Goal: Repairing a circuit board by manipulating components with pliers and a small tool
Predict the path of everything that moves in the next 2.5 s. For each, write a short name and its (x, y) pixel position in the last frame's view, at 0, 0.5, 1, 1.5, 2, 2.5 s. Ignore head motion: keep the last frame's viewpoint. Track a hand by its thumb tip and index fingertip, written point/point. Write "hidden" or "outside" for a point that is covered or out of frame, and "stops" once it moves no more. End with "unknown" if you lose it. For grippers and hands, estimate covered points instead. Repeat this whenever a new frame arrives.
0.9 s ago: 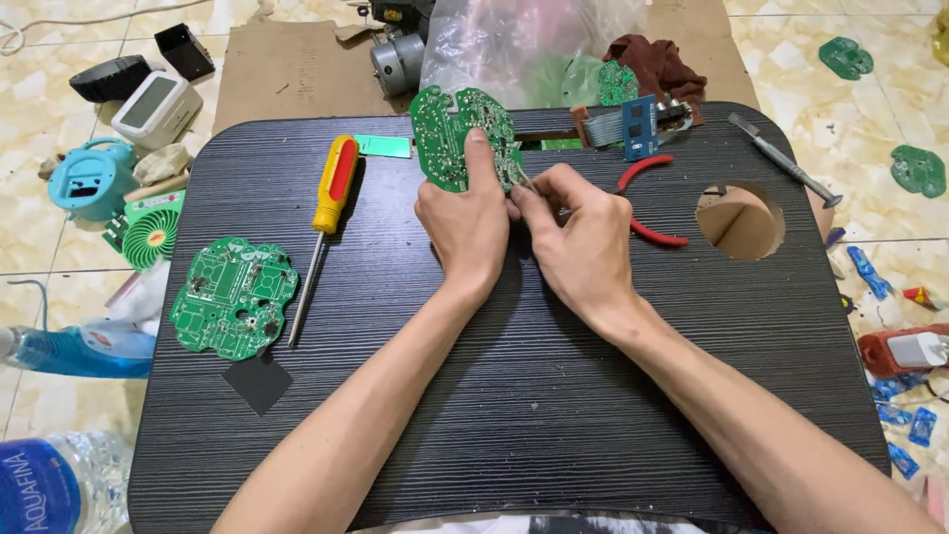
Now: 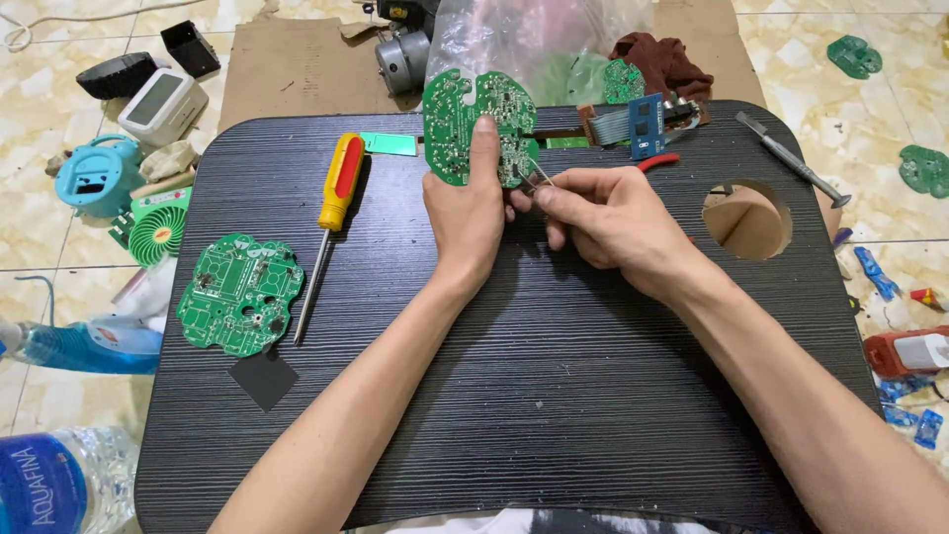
right hand: (538, 193)/(528, 202) (546, 185)/(552, 196) (537, 188)/(545, 205) (524, 186)/(520, 203) (536, 191)/(528, 203) (547, 185)/(537, 198)

